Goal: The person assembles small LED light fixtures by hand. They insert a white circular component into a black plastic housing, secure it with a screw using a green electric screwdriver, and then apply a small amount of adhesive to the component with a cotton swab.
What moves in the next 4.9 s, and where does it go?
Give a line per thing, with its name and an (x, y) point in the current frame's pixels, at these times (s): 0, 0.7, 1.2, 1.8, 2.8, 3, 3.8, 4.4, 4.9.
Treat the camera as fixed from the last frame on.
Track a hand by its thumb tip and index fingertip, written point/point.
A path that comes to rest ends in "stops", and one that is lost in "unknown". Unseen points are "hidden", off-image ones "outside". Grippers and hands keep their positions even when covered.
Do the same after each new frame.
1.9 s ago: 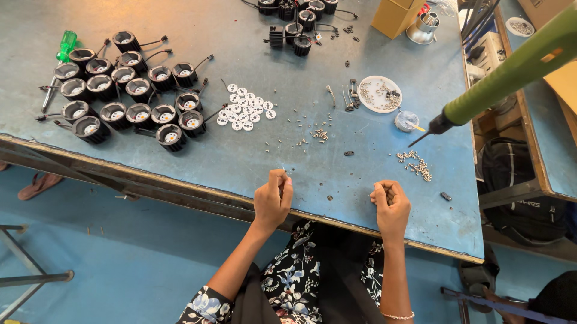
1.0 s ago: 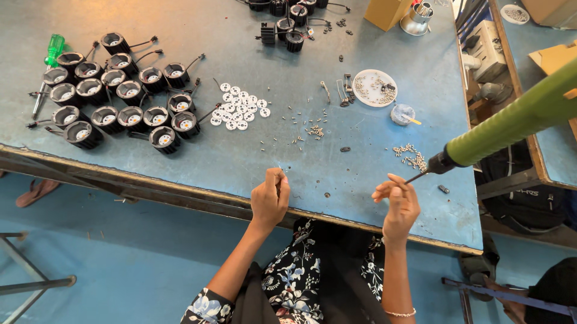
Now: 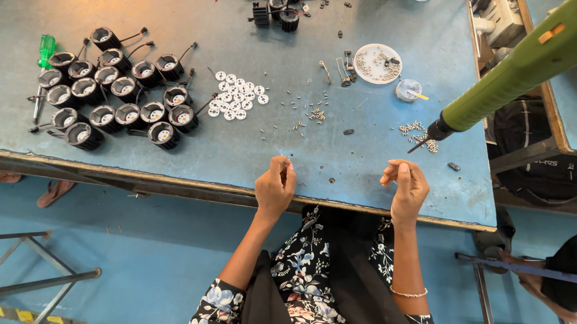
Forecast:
black cylindrical light housing with wire: (260, 14) (260, 14) (260, 14) (260, 14) (260, 14) (260, 14) (260, 14) (260, 14) (271, 29)
left hand: (290, 166)/(288, 163) (292, 165)/(290, 163) (297, 166)/(289, 164) (290, 170)/(286, 166) (350, 267)/(361, 211) (394, 282)/(428, 237) (350, 202)/(373, 189) (272, 35)/(263, 16) (272, 38)/(266, 13)
right hand: (404, 165)/(391, 164) (394, 162)/(388, 165) (395, 166)/(392, 171) (391, 163)/(391, 160) (393, 157)/(390, 155) (397, 159)/(393, 156) (393, 159)/(389, 157) (386, 160)/(383, 157) (390, 164)/(386, 162)

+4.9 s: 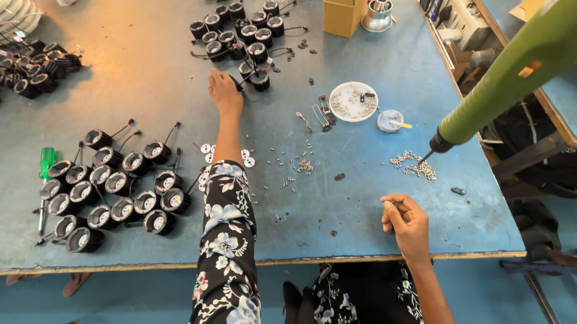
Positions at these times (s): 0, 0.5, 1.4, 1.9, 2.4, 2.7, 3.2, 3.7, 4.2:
black cylindrical light housing with wire: (234, 84) (230, 137) (276, 237) (277, 237) (282, 235) (284, 236) (285, 235) (285, 234) (269, 234)
left hand: (237, 91)/(223, 71) (248, 140)/(223, 133) (298, 235)/(270, 225) (297, 236)/(271, 226) (303, 236)/(275, 224) (305, 236)/(276, 224) (308, 235)/(278, 223) (307, 234)/(277, 223) (280, 231)/(268, 222)
right hand: (387, 204)/(382, 202) (379, 203)/(375, 200) (375, 211)/(370, 209) stops

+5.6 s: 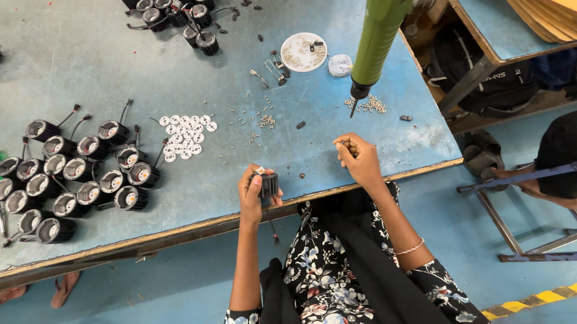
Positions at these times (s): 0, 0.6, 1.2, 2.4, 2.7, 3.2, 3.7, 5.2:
black cylindrical light housing with wire: (267, 184) (261, 192) (264, 191) (316, 186) (324, 194) (324, 196) (325, 197) (318, 151)
left hand: (257, 176)/(269, 175) (243, 177)/(270, 183) (248, 176)/(272, 184) (324, 204)/(315, 173) (337, 209)/(325, 177) (339, 211)/(327, 179) (338, 212)/(329, 181) (317, 151)/(301, 125)
right hand: (338, 145)/(335, 145) (339, 145)/(336, 145) (339, 144)/(337, 144) (323, 208)/(320, 207) (349, 205)/(344, 190) (335, 191)/(334, 189) (331, 205)/(328, 199) (325, 143)/(322, 142)

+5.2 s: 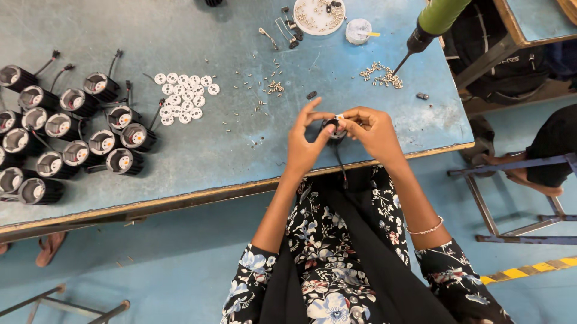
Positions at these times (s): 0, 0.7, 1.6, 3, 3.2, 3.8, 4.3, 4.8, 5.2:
left hand: (335, 129)/(320, 98) (328, 125)/(325, 114) (329, 125)/(328, 112) (326, 132)/(329, 120) (325, 131)/(326, 121) (327, 130)/(325, 127) (326, 130)/(321, 116) (327, 128)/(326, 124) (324, 133)/(322, 129)
right hand: (343, 121)/(339, 119) (339, 126)/(338, 122) (335, 124)/(341, 115) (335, 130)/(336, 121) (337, 128)/(335, 124) (337, 129)/(335, 122) (338, 122)/(335, 122) (336, 126)/(333, 121) (337, 131)/(336, 126)

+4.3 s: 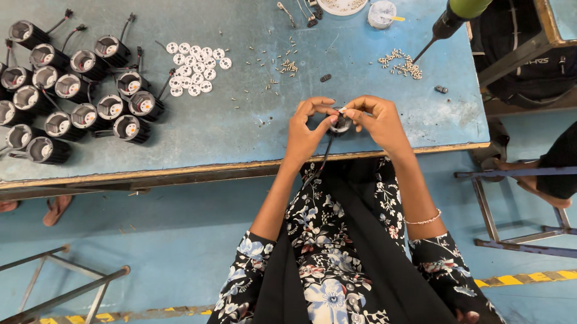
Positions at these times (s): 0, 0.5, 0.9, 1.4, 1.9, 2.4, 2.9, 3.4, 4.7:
white circular plastic disc: (206, 86) (206, 86) (206, 86) (206, 86) (206, 86) (206, 86) (211, 93) (203, 89) (338, 115)
left hand: (335, 118)/(331, 103) (336, 116)/(335, 112) (332, 121)/(330, 117) (335, 120)/(333, 116) (333, 122)/(332, 117) (339, 120)/(337, 116) (341, 121)/(340, 115) (334, 124)/(331, 120) (331, 123)/(331, 115)
right hand: (348, 111)/(345, 111) (345, 115)/(343, 109) (346, 120)/(345, 115) (349, 120)/(349, 108) (336, 137)/(338, 107) (220, 102)/(215, 94) (211, 101)/(208, 90) (201, 99)/(200, 83) (339, 122)/(340, 108)

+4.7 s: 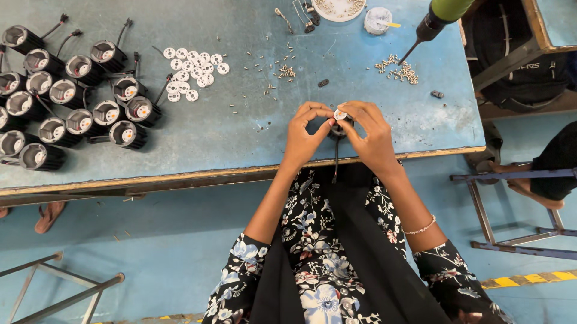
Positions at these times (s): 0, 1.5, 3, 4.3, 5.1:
right hand: (340, 122)/(342, 107) (342, 122)/(345, 118) stops

